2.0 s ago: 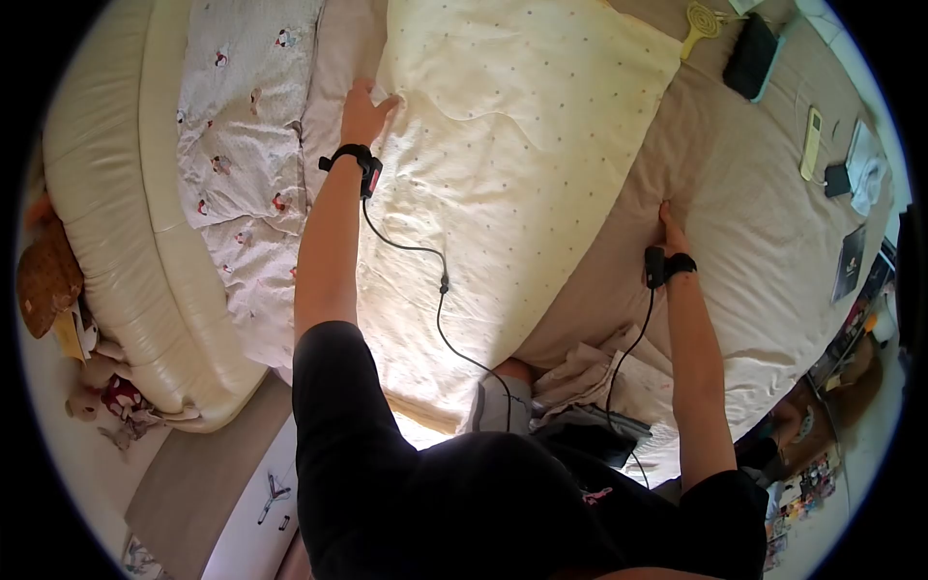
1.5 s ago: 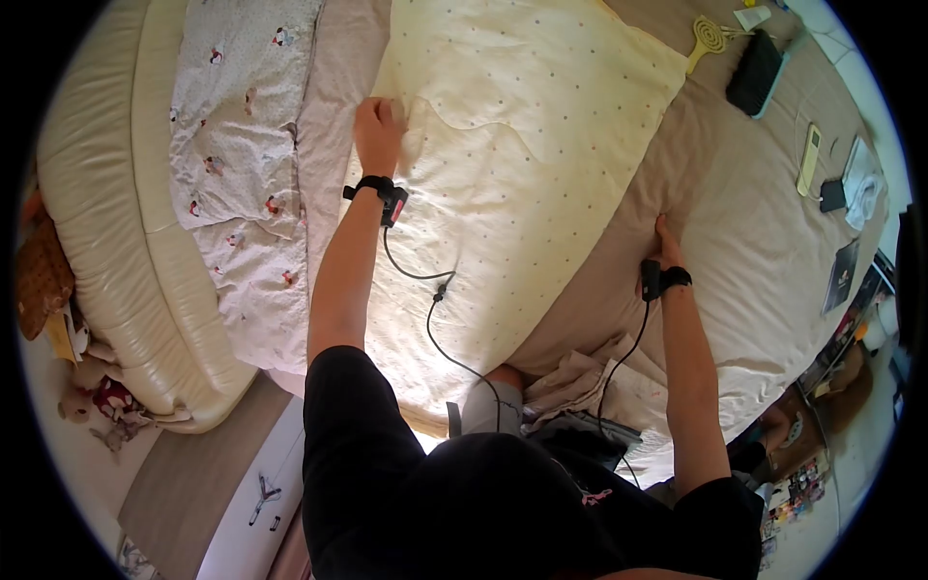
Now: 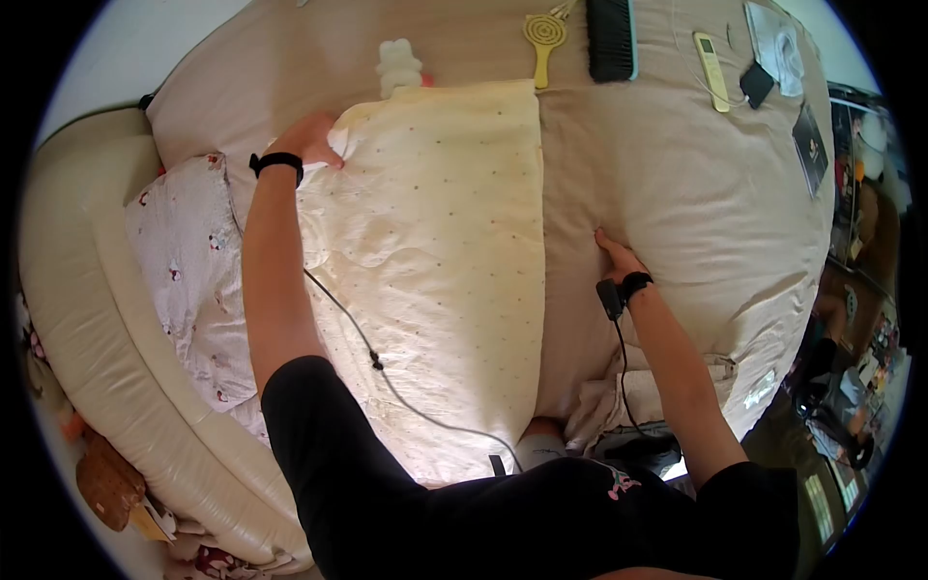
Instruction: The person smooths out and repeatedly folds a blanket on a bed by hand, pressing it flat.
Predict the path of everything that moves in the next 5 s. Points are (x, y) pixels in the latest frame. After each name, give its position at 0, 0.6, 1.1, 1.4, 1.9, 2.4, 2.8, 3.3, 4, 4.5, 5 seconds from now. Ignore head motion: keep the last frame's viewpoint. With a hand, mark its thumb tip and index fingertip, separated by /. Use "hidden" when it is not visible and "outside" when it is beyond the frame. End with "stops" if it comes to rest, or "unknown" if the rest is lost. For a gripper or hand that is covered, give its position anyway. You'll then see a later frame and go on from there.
pale yellow polka-dot blanket: (435, 268) (416, 385) (419, 526) (415, 532) (431, 510) (437, 441) (454, 418) (453, 415) (442, 412) (452, 411) (449, 418)
left hand: (336, 167)/(343, 134) (264, 318)/(282, 286) (326, 559)/(340, 559) (254, 522)/(237, 514) (269, 503)/(266, 497) (346, 503)/(344, 499) (371, 490)/(369, 484) (335, 391)/(323, 382) (330, 356)/(325, 346) (334, 346)/(330, 341) (424, 375)/(416, 351)
right hand: (601, 228)/(605, 238) (598, 223)/(601, 222) (533, 507)/(466, 564) (598, 519)/(586, 517) (520, 546)/(508, 549) (485, 524)/(475, 520) (485, 504)/(476, 502) (503, 404)/(512, 392) (532, 357)/(529, 349) (533, 354)/(533, 349) (483, 363)/(486, 342)

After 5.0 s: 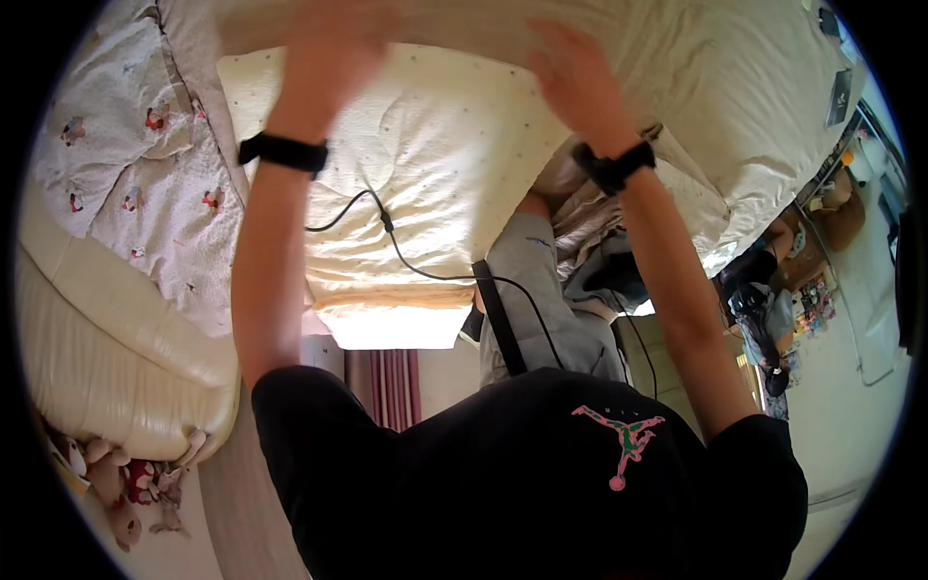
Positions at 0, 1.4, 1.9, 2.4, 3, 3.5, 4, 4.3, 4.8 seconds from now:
pale yellow polka-dot blanket: (403, 188) (403, 188) (403, 188) (403, 188) (403, 188) (399, 214) (405, 229) (398, 223) (405, 229)
left hand: (433, 46)/(421, 14) (511, 173)/(504, 134) (627, 137)/(593, 91) unknown
right hand: (530, 58)/(539, 31) (660, 116)/(705, 100) (642, 96)/(650, 88) (635, 90)/(655, 82) (675, 116)/(691, 100) (458, 269)/(464, 248) (472, 273)/(473, 261) (487, 256)/(488, 239) (495, 259)/(503, 239)

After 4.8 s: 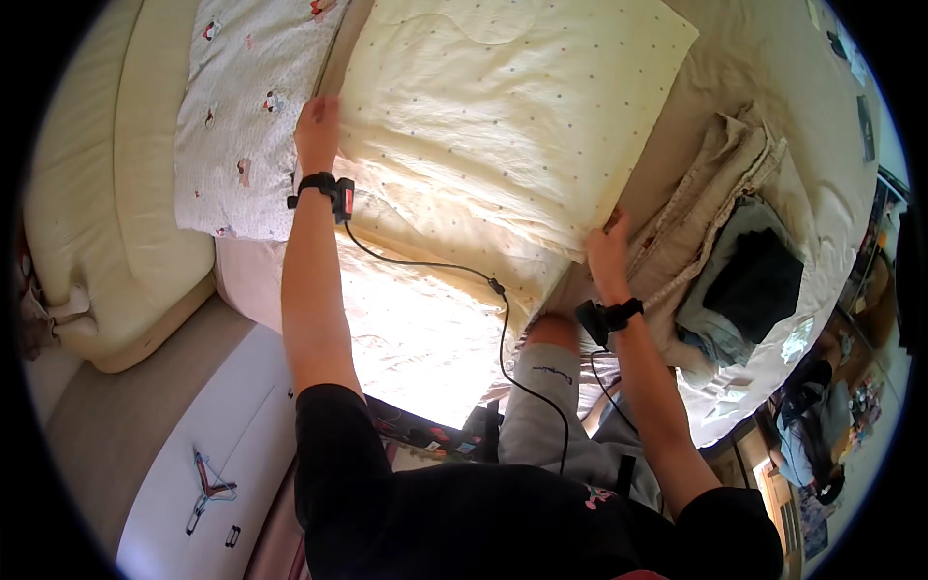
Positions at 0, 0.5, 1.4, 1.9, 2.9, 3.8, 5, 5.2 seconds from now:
pale yellow polka-dot blanket: (478, 181) (470, 162) (490, 131) (474, 154) (448, 226) (448, 226) (435, 269) (425, 284)
left hand: (326, 99)/(319, 99) (361, 87)/(355, 99) (536, 159)/(492, 119) (494, 178)/(472, 177) (463, 523)/(468, 510) (372, 437)/(375, 432) (324, 363)/(323, 346) (310, 375)/(305, 364)
right hand: (594, 228)/(606, 206) (598, 203)/(600, 211) (592, 169)/(608, 164) (580, 201)/(604, 193) (617, 413)/(615, 393) (456, 483)/(460, 471) (449, 424)/(460, 410) (450, 442)/(459, 427)

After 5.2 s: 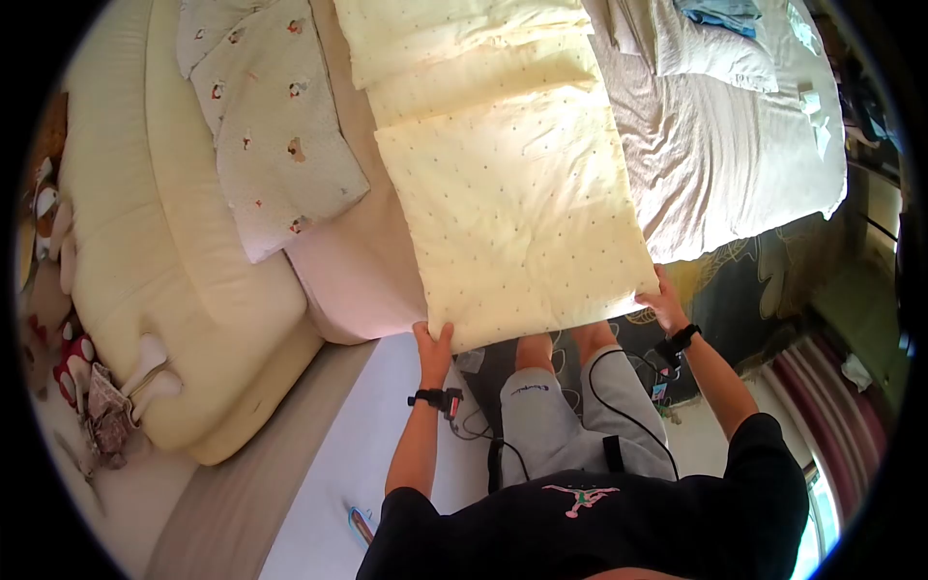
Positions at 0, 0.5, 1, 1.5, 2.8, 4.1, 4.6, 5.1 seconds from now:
pale yellow polka-dot blanket: (500, 145) (495, 128) (481, 108) (465, 98) (512, 159) (507, 151) stops
left hand: (449, 325)/(439, 321) (376, 368)/(367, 338) (336, 325)/(313, 259) (386, 363)/(378, 323) (416, 109)/(403, 81) (407, 95)/(409, 84) (403, 90)/(405, 76) (384, 99)/(386, 87)
right hand: (638, 299)/(635, 277) (738, 293)/(733, 251) (740, 202)/(745, 155) (707, 266)/(708, 243) (568, 73)/(557, 45) (557, 55)/(553, 44) (558, 50)/(541, 33) (564, 46)/(548, 38)

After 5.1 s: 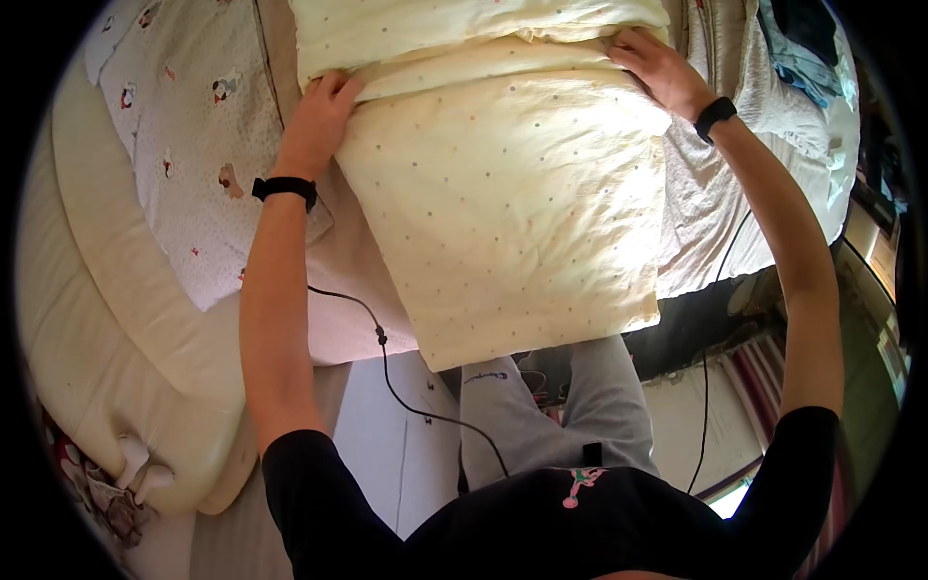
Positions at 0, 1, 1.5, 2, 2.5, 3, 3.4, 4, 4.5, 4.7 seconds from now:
pale yellow polka-dot blanket: (500, 145) (501, 141) (498, 141) (501, 145) (528, 177) outside outside (480, 37) (489, 36) (488, 34)
left hand: (353, 103)/(356, 85) (333, 92)/(325, 89) (329, 99)/(315, 89) (443, 312)/(424, 295) (418, 373)/(410, 348) unknown
right hand: (629, 64)/(613, 49) (650, 51)/(648, 54) (662, 62)/(663, 38) (624, 290)/(631, 267) (684, 323)/(684, 300) unknown

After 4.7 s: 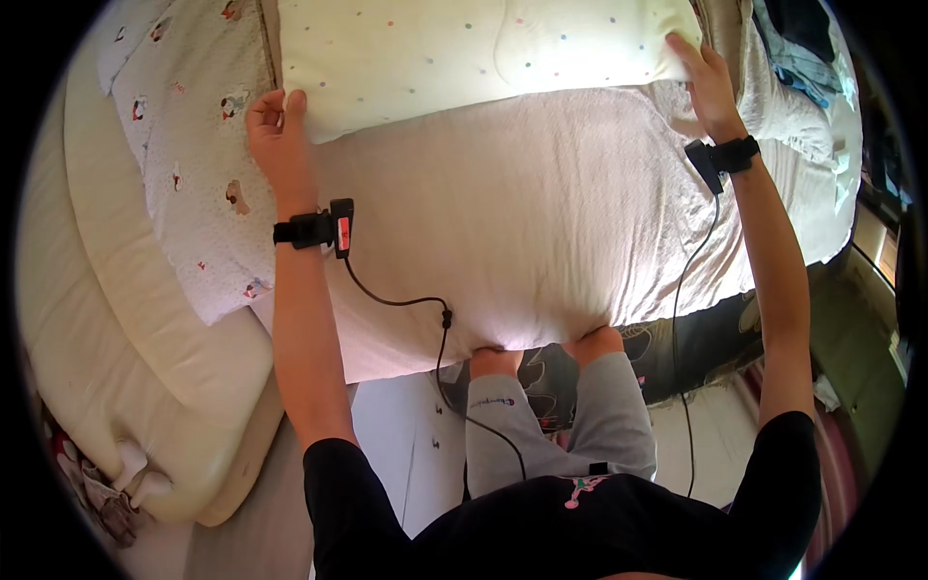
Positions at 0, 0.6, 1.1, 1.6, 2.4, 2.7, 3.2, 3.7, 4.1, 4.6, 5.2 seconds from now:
pale yellow polka-dot blanket: (486, 51) (466, 19) (469, 23) (478, 36) (477, 41) (490, 43) (483, 42) stops
left hand: (301, 95)/(284, 94) (319, 96)/(287, 86) (356, 135)/(305, 107) (348, 126)/(320, 113) (361, 122)/(318, 117) (476, 101)/(462, 21) (404, 86)/(422, 33) (284, 127)/(263, 93) (337, 137)/(321, 118) (346, 133)/(326, 120) (284, 106)/(292, 94)
right hand: (672, 43)/(663, 35) (664, 31)/(649, 37) (645, 89)/(677, 28) (666, 86)/(664, 51) (638, 84)/(661, 45) (570, 55)/(545, 1) (619, 42)/(600, 14) (713, 73)/(715, 43) (642, 93)/(650, 69) (638, 83)/(648, 63) (679, 48)/(672, 29)

